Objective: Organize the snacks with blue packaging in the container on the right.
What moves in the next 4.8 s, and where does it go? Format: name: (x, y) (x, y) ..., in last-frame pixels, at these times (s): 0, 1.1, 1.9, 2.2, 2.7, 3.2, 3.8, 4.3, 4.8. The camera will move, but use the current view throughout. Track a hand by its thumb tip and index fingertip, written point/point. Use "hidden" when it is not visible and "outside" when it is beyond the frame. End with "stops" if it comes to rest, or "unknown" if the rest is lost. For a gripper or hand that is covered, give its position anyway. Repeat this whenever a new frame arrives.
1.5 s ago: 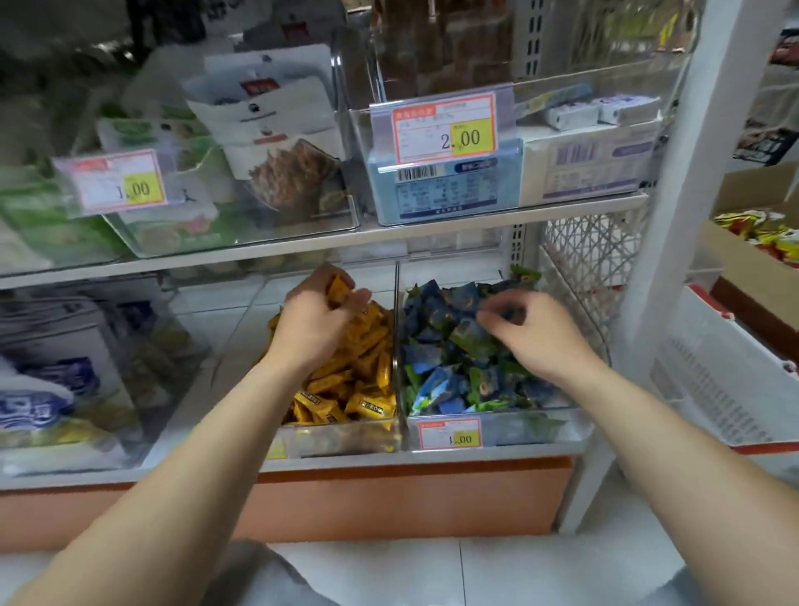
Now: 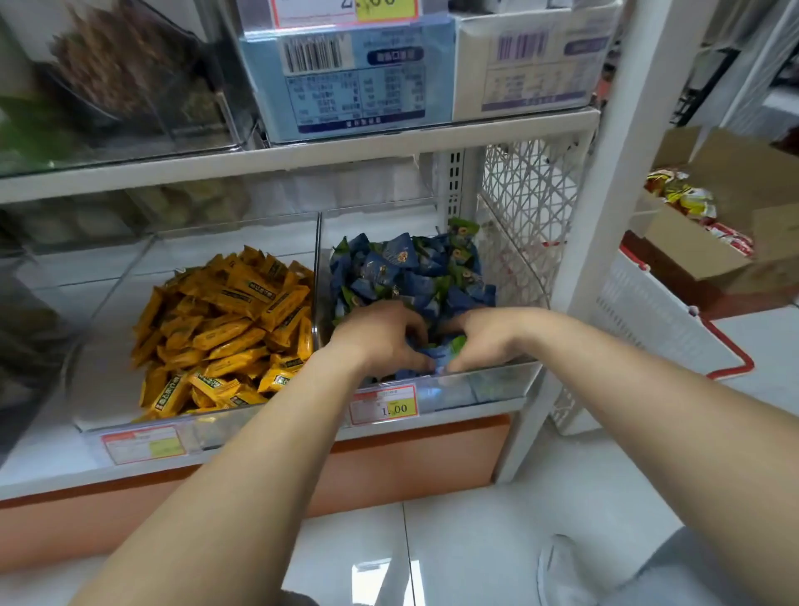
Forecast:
pile of blue and green snack packets: (409, 294) (413, 288) (410, 288) (414, 298) (415, 296) (418, 298) (417, 296) (424, 302) (429, 323)
yellow snack packet: hidden hidden hidden hidden hidden hidden (413, 316) (393, 286) (379, 295)
yellow snack packet: hidden hidden hidden hidden hidden (450, 360) (448, 359) (425, 334) (396, 303)
left hand: (437, 363)/(424, 343) (407, 323)/(407, 309) (421, 363)/(423, 352) (403, 333)/(393, 332) (404, 329)/(407, 333) (418, 328)/(416, 290) (399, 314)/(410, 294) (387, 281)/(388, 264) (369, 253)/(393, 255)
right hand: (437, 374)/(434, 334) (413, 361)/(399, 334) (437, 367)/(424, 352) (458, 348)/(466, 346) (438, 370)/(439, 350) (430, 299)/(432, 293) (437, 339)/(434, 337) (452, 361)/(445, 346) (398, 277)/(400, 271)

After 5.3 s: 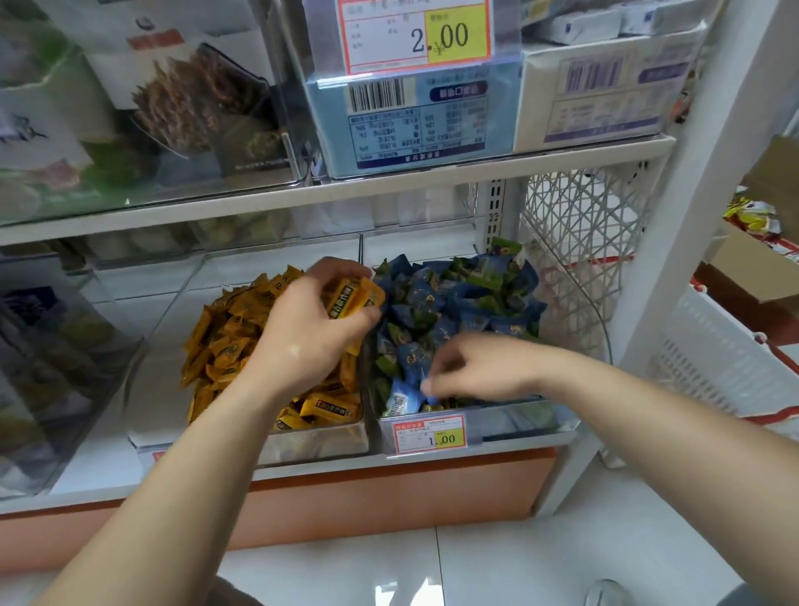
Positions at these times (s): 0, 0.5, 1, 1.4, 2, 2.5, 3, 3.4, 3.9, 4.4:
pile of blue and green snack packets: (452, 322) (458, 323) (458, 325) (460, 342) (466, 359) (466, 359) (446, 320) (454, 323) (445, 342) (453, 324)
yellow snack packet: (343, 299) (352, 309) (352, 310) (345, 302) (383, 310) (315, 290) hidden hidden hidden hidden
yellow snack packet: (365, 301) (370, 316) (371, 318) (368, 313) (405, 325) (333, 293) hidden hidden hidden hidden
yellow snack packet: hidden hidden (436, 391) (460, 316) (431, 320) (324, 304) hidden hidden hidden hidden
left hand: (379, 307)/(370, 273) (385, 319)/(376, 286) (388, 316)/(377, 283) (383, 300)/(365, 276) (403, 289)/(409, 282) (345, 306)/(345, 265) (322, 279)/(313, 256) (377, 352)/(373, 287) stops
right hand: (418, 385)/(437, 396) (415, 415)/(429, 398) (419, 417)/(433, 398) (428, 334)/(430, 323) (432, 287)/(435, 282) (432, 282)/(425, 287) (405, 342)/(397, 336) (394, 412)/(391, 389) (423, 331)/(420, 330) (397, 410)/(404, 430)

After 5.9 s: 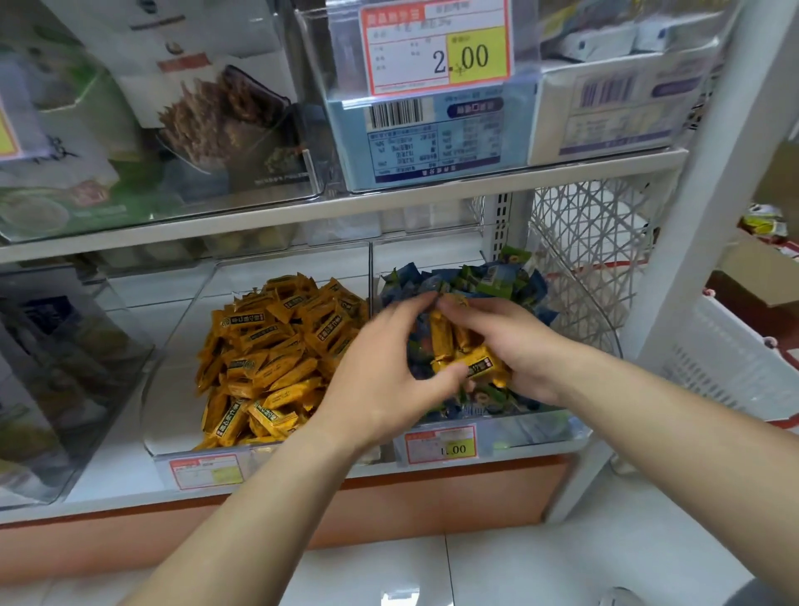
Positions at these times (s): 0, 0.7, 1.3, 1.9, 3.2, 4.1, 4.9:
pile of blue and green snack packets: (474, 319) (474, 319) (474, 319) (474, 319) (466, 350) (453, 347) (465, 333)
handful of yellow snack packets: (462, 350) (453, 332) (433, 327) (267, 317) hidden hidden hidden
left hand: (464, 365)/(436, 287) (463, 334)/(433, 279) (429, 321)/(405, 282) (257, 325)/(250, 311) (389, 362)/(371, 322) stops
right hand: (436, 302)/(422, 320) (452, 305)/(440, 324) (450, 328)/(418, 324) (292, 311)/(282, 266) (455, 362)/(466, 314) (398, 342)/(419, 346) (386, 354)/(418, 344)

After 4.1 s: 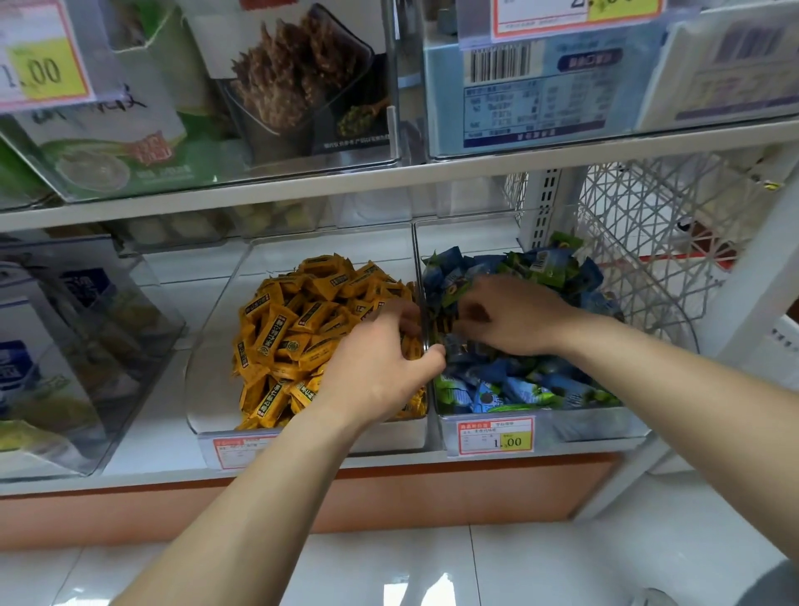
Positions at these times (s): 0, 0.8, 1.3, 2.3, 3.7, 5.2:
pile of blue and green snack packets: (518, 335) (522, 321) (523, 314) (545, 346) (545, 346) (514, 342)
handful of yellow snack packets: hidden hidden (437, 337) (487, 318) (480, 300) hidden
left hand: (445, 345)/(423, 310) (446, 344)/(422, 312) (446, 344)/(421, 312) (480, 339)/(450, 280) (464, 258)/(451, 265) (440, 299)/(424, 269)
right hand: (446, 327)/(467, 334) (427, 340)/(460, 331) (425, 350)/(434, 322) (482, 312)/(478, 287) (478, 295)/(464, 278) (463, 263)/(458, 260)

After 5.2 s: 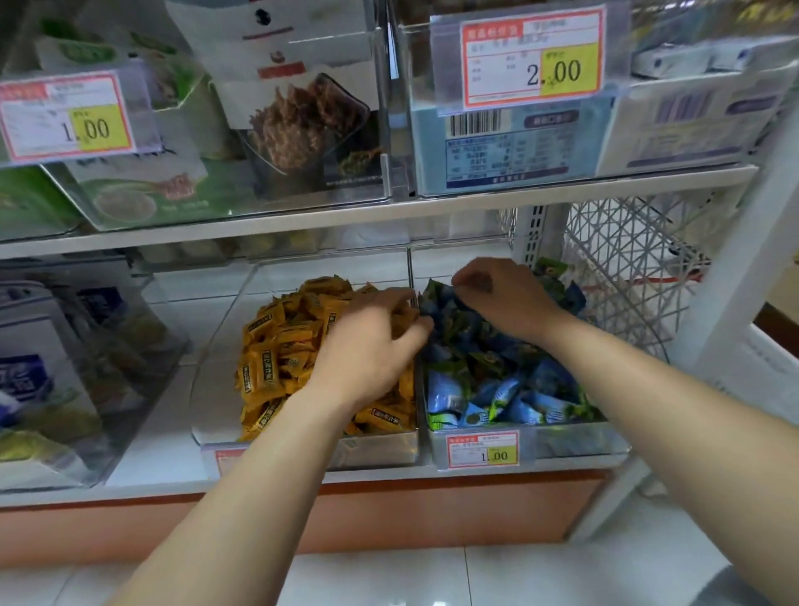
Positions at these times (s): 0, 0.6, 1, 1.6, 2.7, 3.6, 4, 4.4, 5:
pile of blue and green snack packets: (499, 360) (503, 354) (504, 359) (506, 359) (524, 346) (523, 348) (525, 356) (546, 375) (517, 359)
yellow snack packet: hidden hidden hidden hidden hidden hidden (477, 334) (498, 305) hidden
left hand: (430, 319)/(417, 291) (434, 340)/(387, 336) (432, 346)/(423, 300) (435, 345)/(424, 303) (502, 358)/(494, 328) (519, 377)/(507, 367) (499, 346)/(489, 341) (504, 299)/(501, 283) (483, 334)/(476, 309)
right hand: (454, 286)/(450, 283) (465, 364)/(465, 358) (476, 358)/(496, 358) (462, 341)/(461, 335) (469, 365)/(476, 371) (532, 359)/(509, 364) (520, 339)/(499, 316) (510, 285)/(499, 291) (487, 336)/(486, 288)

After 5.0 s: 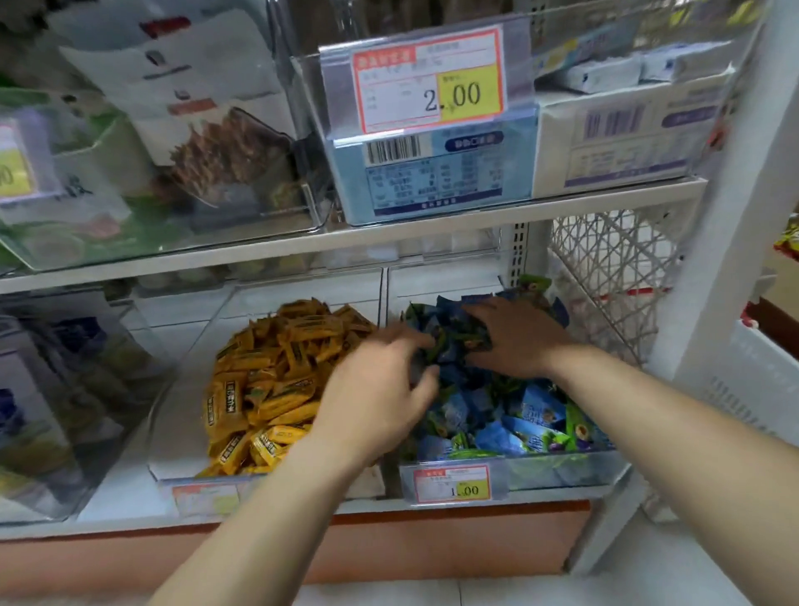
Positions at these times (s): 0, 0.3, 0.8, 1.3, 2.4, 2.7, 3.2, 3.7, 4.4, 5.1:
pile of blue and green snack packets: (493, 381) (507, 388) (510, 383) (506, 383) (500, 391) (502, 400) stops
handful of yellow snack packets: hidden hidden hidden hidden (503, 368) (504, 367) (511, 349) (492, 330) (508, 316) (510, 329)
yellow snack packet: hidden hidden hidden hidden hidden (466, 345) (472, 343) (478, 351) (487, 362) (482, 337)
left hand: (441, 361)/(437, 334) (472, 362)/(434, 318) (489, 344)/(428, 325) (486, 340)/(430, 324) (477, 347)/(472, 339) (477, 346)/(478, 331) (468, 351)/(470, 348) (502, 344)/(473, 363) (500, 379)/(492, 379) (493, 343)/(493, 338)
right hand: (461, 358)/(462, 307) (470, 380)/(459, 360) (506, 307)/(513, 292) (477, 333)/(488, 326) (490, 312)/(494, 314) (515, 344)/(487, 332) (534, 355)/(547, 367) (490, 315)/(508, 332) (487, 322)/(500, 325) (510, 314)/(523, 336)

